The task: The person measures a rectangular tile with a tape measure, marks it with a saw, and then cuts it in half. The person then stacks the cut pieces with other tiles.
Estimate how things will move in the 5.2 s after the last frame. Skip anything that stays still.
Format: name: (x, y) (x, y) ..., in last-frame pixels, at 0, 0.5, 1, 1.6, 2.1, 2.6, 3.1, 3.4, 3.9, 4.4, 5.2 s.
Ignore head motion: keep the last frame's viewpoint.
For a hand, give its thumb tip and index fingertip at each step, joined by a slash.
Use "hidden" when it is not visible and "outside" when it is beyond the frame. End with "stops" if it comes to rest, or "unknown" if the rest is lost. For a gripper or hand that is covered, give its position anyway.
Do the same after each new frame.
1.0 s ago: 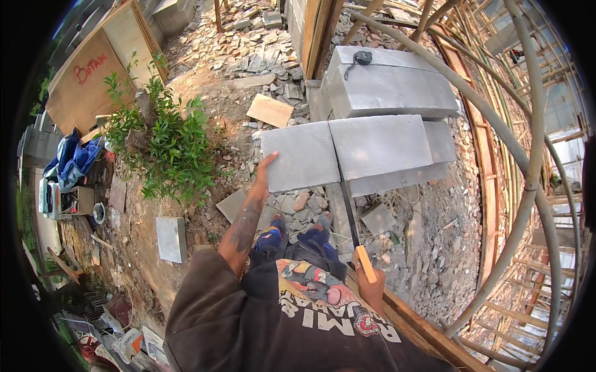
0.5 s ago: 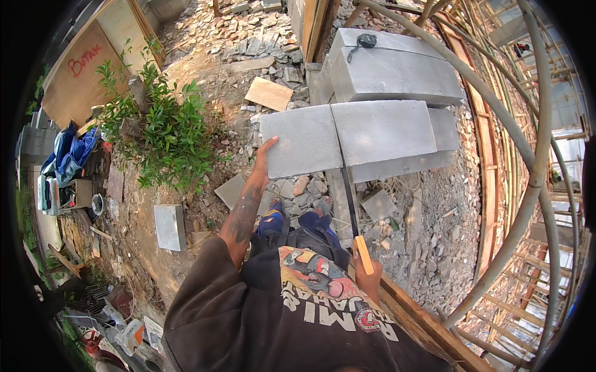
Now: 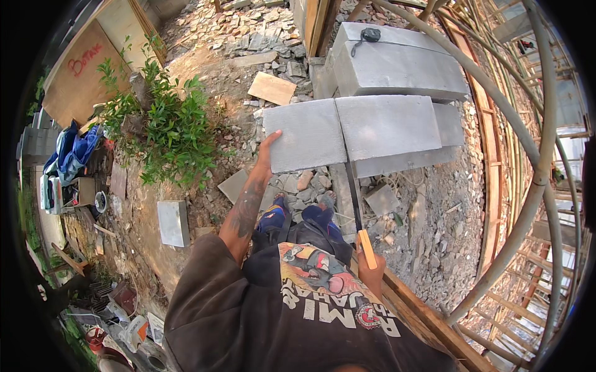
hand saw with orange handle: (357, 216) (357, 216) (356, 214) (357, 204) (354, 215) (352, 209) (353, 208) (340, 165) (298, 177) (283, 187) (239, 205)
short grey concrete block piece: (304, 135) (306, 134) (306, 133) (306, 135) (307, 134) (305, 134) (307, 135) (299, 137) (242, 168) (224, 221) (211, 221)
left hand: (280, 132)/(287, 133) (280, 132)/(287, 134) (280, 130)/(287, 132) (280, 130)/(286, 132) (283, 132)/(290, 134) (281, 131)/(288, 134) (282, 132)/(289, 134) (280, 141)/(279, 137) (253, 177)/(226, 178) (238, 230)/(214, 228) (214, 230)/(202, 226)
right hand: (359, 246)/(359, 253) (358, 250)/(358, 256) (358, 247)/(358, 254) (359, 239)/(359, 247) (358, 256)/(359, 263) (354, 249)/(355, 258) (355, 245)/(355, 251) (338, 205)/(340, 212) (326, 219)/(331, 221) (312, 205)/(318, 206) (267, 214)/(274, 215)

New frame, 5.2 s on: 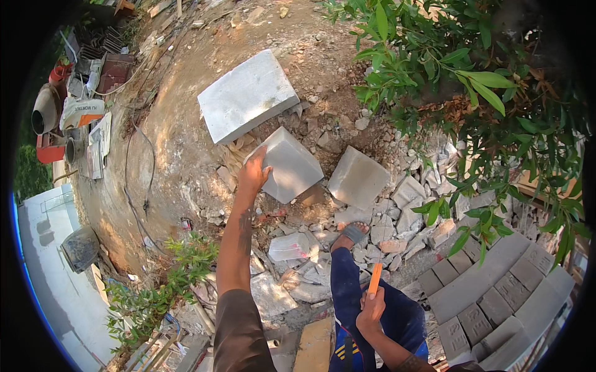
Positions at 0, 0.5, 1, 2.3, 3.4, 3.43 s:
hand saw with orange handle: (379, 263) (247, 89) (266, 97) (266, 97) hidden hidden
long grey concrete block piece: (505, 348) (505, 348) (505, 348) outside hidden hidden
left hand: (272, 170)/(264, 146) (302, 271)/(300, 261) (308, 299)/(310, 276) (500, 319)/(486, 316) (543, 212)/(538, 239) (551, 208)/(545, 235)
right hand: (370, 291)/(366, 290) (252, 152)/(259, 139) (326, 309)/(325, 285) unknown

